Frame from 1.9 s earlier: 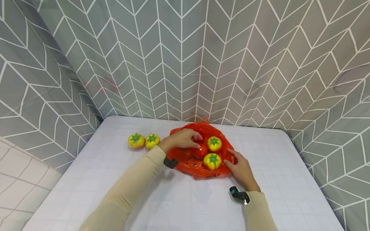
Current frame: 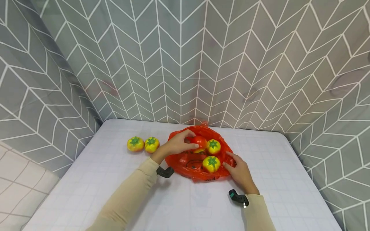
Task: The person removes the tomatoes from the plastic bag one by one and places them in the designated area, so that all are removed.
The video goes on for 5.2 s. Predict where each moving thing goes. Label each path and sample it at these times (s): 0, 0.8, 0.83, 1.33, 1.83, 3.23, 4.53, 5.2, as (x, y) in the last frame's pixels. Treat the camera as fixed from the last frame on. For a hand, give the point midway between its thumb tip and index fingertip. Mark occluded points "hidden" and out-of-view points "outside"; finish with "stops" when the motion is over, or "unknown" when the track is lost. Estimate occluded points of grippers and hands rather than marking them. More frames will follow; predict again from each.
red and yellow tomato: (199, 144) (187, 145) (186, 145) (179, 145) (173, 147) (162, 152) (149, 159) (148, 159)
left hand: (196, 143) (185, 141) (184, 141) (176, 144) (168, 146) (159, 150) (147, 159) (146, 159)

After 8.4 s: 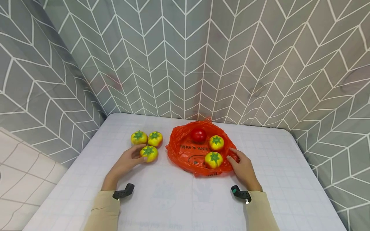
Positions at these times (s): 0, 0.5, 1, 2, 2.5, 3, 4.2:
left hand: (144, 153) (145, 153) (145, 153) (144, 154) (140, 145) (157, 140) (193, 144)

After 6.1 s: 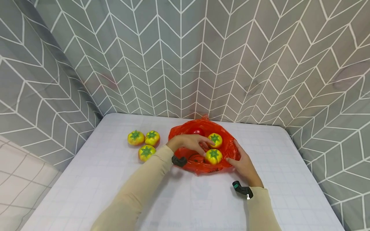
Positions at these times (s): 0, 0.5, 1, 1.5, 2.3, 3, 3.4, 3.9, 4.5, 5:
yellow tomato with green stem: (214, 157) (214, 157) (215, 157) (215, 156) (216, 152) (209, 145) (202, 145) (198, 147) (182, 140) (172, 138)
left hand: (210, 152) (214, 155) (216, 157) (215, 156) (217, 152) (211, 145) (204, 145) (198, 148) (182, 139) (172, 137)

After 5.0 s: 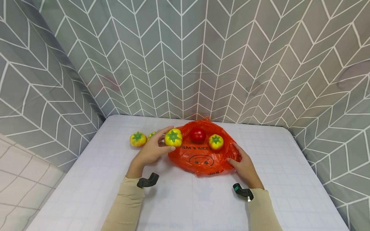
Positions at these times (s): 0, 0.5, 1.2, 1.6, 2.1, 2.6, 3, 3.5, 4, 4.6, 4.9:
yellow tomato with green stem: (173, 139) (171, 138) (154, 138) (145, 138) (137, 139) (127, 144) (125, 148) (124, 150) (126, 152) (128, 153) (128, 153)
left hand: (173, 138) (170, 139) (152, 138) (142, 137) (134, 138) (124, 143) (123, 147) (122, 149) (124, 151) (125, 153) (126, 153)

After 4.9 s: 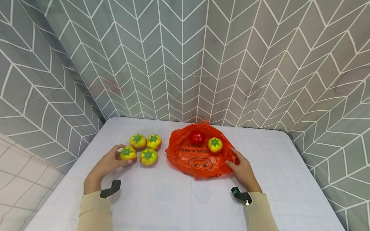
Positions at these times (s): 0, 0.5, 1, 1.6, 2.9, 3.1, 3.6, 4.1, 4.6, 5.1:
left hand: (126, 155) (127, 153) (124, 152) (131, 141) (168, 145) (173, 144) (186, 138) (192, 136) (204, 137) (211, 143)

